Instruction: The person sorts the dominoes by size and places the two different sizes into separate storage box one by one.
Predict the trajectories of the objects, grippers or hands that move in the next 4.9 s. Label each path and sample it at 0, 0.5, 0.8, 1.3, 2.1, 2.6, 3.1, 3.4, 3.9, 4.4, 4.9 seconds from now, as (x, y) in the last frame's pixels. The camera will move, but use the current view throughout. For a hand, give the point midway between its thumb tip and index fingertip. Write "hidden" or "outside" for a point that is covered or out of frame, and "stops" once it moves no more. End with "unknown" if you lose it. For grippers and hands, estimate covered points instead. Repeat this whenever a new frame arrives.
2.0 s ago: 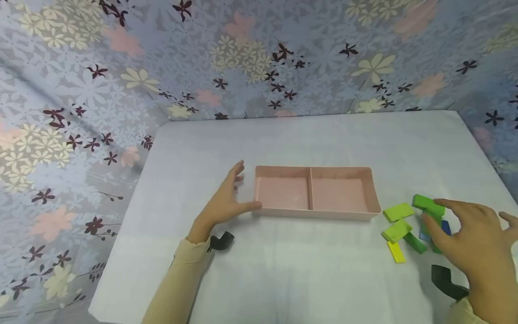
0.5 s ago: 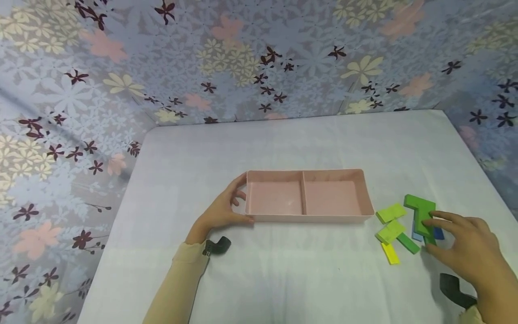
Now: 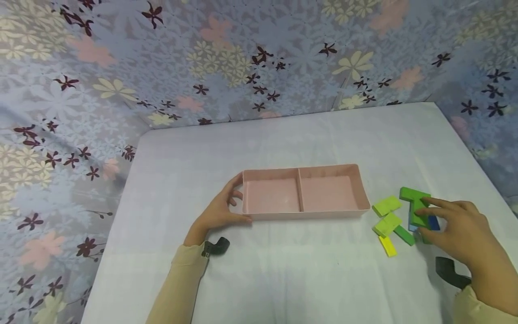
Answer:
large green domino: (418, 213) (418, 213) (417, 216) (412, 203) (384, 185) (367, 186) (337, 185) (327, 186) (312, 190) (295, 190) (273, 197)
right hand: (423, 222) (422, 219) (422, 221) (416, 210) (389, 193) (371, 192) (340, 193) (332, 195) (317, 199) (300, 199) (278, 205)

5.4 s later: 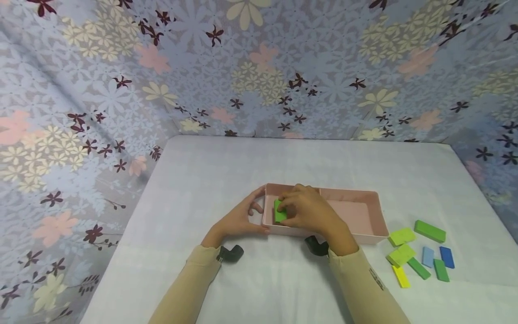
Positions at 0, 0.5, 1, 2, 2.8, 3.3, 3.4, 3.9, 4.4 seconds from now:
right hand: (285, 219) (280, 220) (276, 221) (276, 221) (336, 212) (369, 222) (378, 223) (409, 231) (419, 236)

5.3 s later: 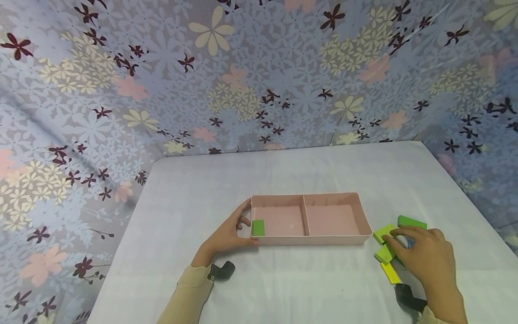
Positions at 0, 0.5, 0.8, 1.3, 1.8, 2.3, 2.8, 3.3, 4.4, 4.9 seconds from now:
large lime domino: (385, 233) (385, 233) (385, 233) (386, 227) (380, 214) (369, 206) (326, 206) (305, 209) (273, 219) (269, 222)
right hand: (393, 236) (389, 237) (390, 238) (393, 232) (384, 219) (372, 211) (332, 211) (312, 215) (279, 224) (275, 227)

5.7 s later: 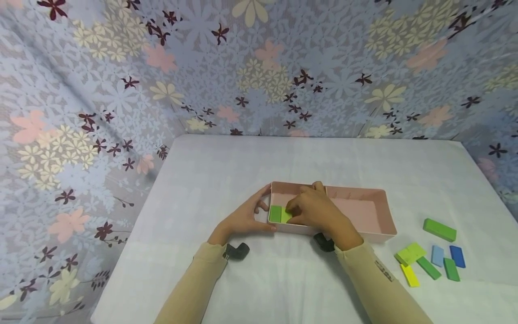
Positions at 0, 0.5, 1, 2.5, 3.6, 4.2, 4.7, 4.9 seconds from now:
large green domino: (439, 229) (439, 229) (439, 229) (439, 229) (439, 229) (443, 225) (443, 225) (440, 219)
right hand: (292, 218) (300, 212) (322, 202) (429, 207) (444, 221) (444, 221) (443, 223) (439, 218)

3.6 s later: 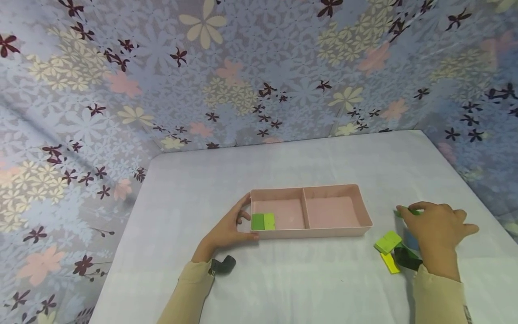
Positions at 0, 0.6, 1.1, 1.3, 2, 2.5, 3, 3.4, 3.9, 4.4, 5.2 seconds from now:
large green domino: (411, 212) (408, 212) (409, 211) (405, 206) (381, 188) (357, 190) (332, 194) (314, 199) (302, 206) (293, 213) (281, 219)
right hand: (411, 207) (410, 207) (410, 210) (405, 205) (382, 191) (355, 196) (333, 200) (317, 207) (305, 212) (297, 221) (286, 225)

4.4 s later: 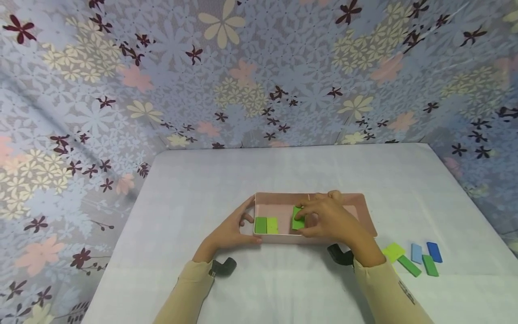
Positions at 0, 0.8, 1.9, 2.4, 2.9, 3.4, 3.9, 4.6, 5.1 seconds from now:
large green domino: (299, 218) (286, 223) stops
large lime domino: (393, 253) (393, 253) (393, 253) (393, 253) (393, 253) (393, 253) (393, 253) (401, 256) (396, 236)
right hand: (302, 226) (291, 230) (289, 226) (303, 219) (360, 224) (376, 230) (390, 238) (395, 253) (395, 240)

